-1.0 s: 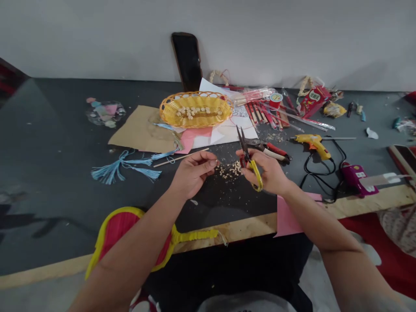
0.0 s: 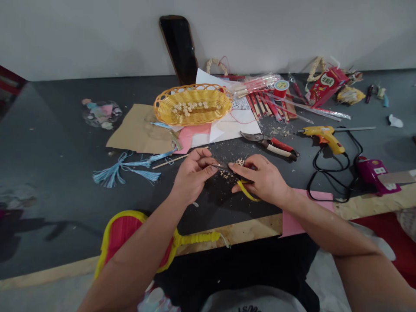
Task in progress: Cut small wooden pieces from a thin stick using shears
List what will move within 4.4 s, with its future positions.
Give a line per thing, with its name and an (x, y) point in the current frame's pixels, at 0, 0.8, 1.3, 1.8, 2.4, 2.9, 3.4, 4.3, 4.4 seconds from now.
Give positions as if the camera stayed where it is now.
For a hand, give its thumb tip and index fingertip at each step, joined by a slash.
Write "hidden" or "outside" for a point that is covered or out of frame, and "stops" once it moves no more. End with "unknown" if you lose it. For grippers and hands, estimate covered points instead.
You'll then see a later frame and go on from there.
scissors with yellow and red handles: (237, 178) (236, 180) (236, 179) (243, 175) (236, 179) (236, 179) (242, 174) (256, 156) (256, 157)
short wooden stick stub: (218, 168) (219, 173) (220, 174) (225, 174) (219, 173) (220, 173) (225, 174) hidden hidden
left hand: (222, 167)/(209, 156) (224, 174)/(213, 158) (224, 175)/(212, 159) (226, 172)/(213, 160) (221, 175)/(212, 160) (222, 175)/(211, 159) (226, 171)/(212, 160) (213, 168)/(219, 167) (213, 168)/(220, 168)
right hand: (233, 186)/(229, 167) (231, 192)/(228, 166) (235, 187)/(229, 168) (233, 185)/(233, 160) (230, 195)/(229, 169) (230, 193)/(229, 169) (232, 186)/(233, 162) (246, 162)/(248, 147) (246, 161)/(248, 147)

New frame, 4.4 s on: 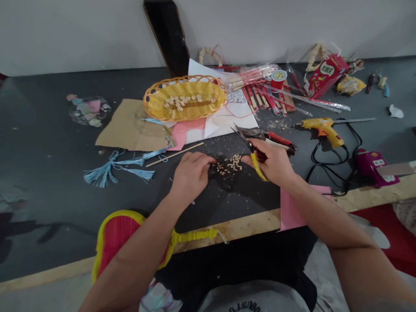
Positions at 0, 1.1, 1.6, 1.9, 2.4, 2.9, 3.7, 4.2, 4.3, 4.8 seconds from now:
scissors with yellow and red handles: (252, 152) (246, 158) (242, 156) (242, 153) (256, 144) (242, 164) (237, 173) stops
long thin wooden stick: (175, 154) (184, 151) (180, 136) (201, 122) (199, 137) (216, 156) (217, 163) hidden hidden hidden
left hand: (209, 164)/(216, 164) (182, 148)/(186, 144) (186, 146)/(188, 142) (199, 139)/(194, 133) (199, 142)/(193, 122) (213, 156)/(220, 149) (221, 164)/(225, 163) (223, 163)/(227, 171) stops
right hand: (242, 157)/(244, 142) (238, 162)/(241, 147) (235, 163)/(238, 147) (235, 161)/(238, 145) (244, 152)/(252, 128) (234, 173)/(234, 152) (228, 183)/(228, 160) stops

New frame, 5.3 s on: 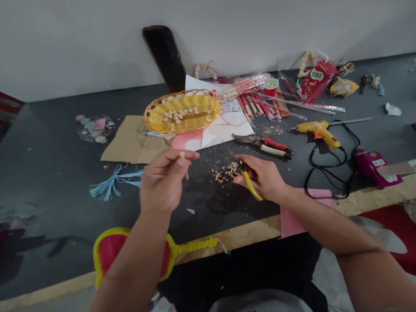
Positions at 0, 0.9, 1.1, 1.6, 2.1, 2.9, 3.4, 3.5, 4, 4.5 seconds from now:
scissors with yellow and red handles: (246, 175) (250, 163) (251, 163) (245, 171) (241, 174) (240, 175) (247, 137) (253, 119) (244, 103) (245, 104)
long thin wooden stick: (185, 167) (210, 183) (215, 181) (212, 163) (214, 170) (215, 169) (199, 155) (197, 158) (189, 166) (194, 167)
left hand: (192, 160)/(191, 158) (218, 181)/(215, 152) (224, 190)/(216, 141) (214, 167)/(220, 158) (217, 172)/(226, 166) (215, 172)/(222, 165) (197, 158)/(204, 148) (198, 159)/(205, 150) (201, 160)/(208, 152) (206, 162)/(213, 154)
right hand: (232, 180)/(233, 161) (238, 168)/(244, 141) (240, 169)/(248, 137) (234, 175)/(234, 156) (231, 181)/(231, 162) (233, 179)/(231, 161) (244, 147)/(246, 132) (249, 127)/(251, 118) (250, 100)/(249, 95) (263, 153)/(264, 149)

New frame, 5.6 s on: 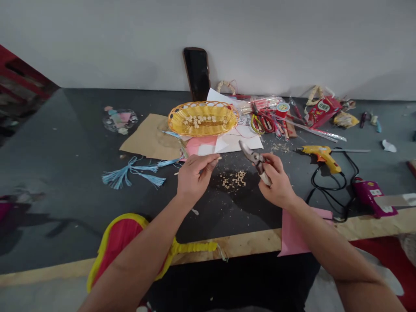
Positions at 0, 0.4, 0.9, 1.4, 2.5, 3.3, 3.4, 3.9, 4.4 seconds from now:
pruning shears with red and white handles: (258, 163) (245, 170) (246, 170) (244, 170) (245, 173) (244, 176) stops
long thin wooden stick: (203, 164) (211, 165) (212, 166) (212, 172) (214, 176) stops
left hand: (215, 162)/(219, 158) (214, 166)/(216, 164) (217, 166)/(217, 166) (222, 172)/(222, 170) (226, 176)/(228, 177) (227, 178)/(227, 185) (228, 178)/(228, 185) (231, 178)/(231, 182) (229, 177)/(223, 183)
right hand: (262, 180)/(256, 172) (257, 189)/(246, 177) (257, 189)/(245, 178) (253, 189)/(242, 175) (249, 188)/(249, 163) (249, 189)/(245, 164) (250, 190)/(245, 164) (256, 190)/(246, 169) (255, 190)/(246, 164)

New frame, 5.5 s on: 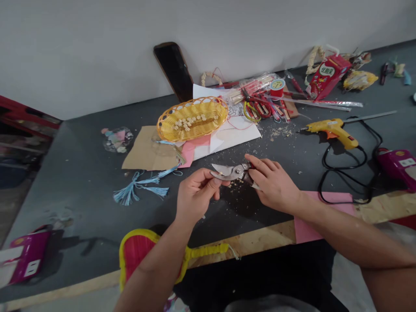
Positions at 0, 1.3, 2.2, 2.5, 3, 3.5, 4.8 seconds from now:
right hand: (257, 181)/(248, 175) (254, 182)/(248, 175) (258, 184)/(242, 163) (254, 180)/(247, 172) (257, 183)/(247, 177) (256, 183)/(246, 177) (255, 183)/(242, 158)

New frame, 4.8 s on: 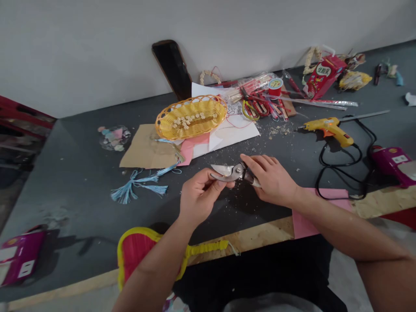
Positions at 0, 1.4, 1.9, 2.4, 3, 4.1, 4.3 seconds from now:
pruning shears with red and white handles: (240, 172) (239, 174) (240, 173) (240, 174) (240, 176) (241, 183) (243, 183)
long thin wooden stick: (211, 182) (211, 183) (212, 180) (212, 182) (213, 183) (209, 192) (209, 191)
left hand: (228, 179)/(226, 183) (227, 182)/(224, 185) (228, 179)/(225, 181) (227, 182)/(224, 186) (228, 181)/(226, 185) (225, 172)/(225, 170) (225, 170)/(220, 171)
right hand: (254, 180)/(241, 156) (255, 182)/(239, 157) (257, 182)/(241, 162) (256, 183)/(239, 159) (258, 185)/(240, 166) (243, 196)/(249, 196) (245, 195)/(253, 196)

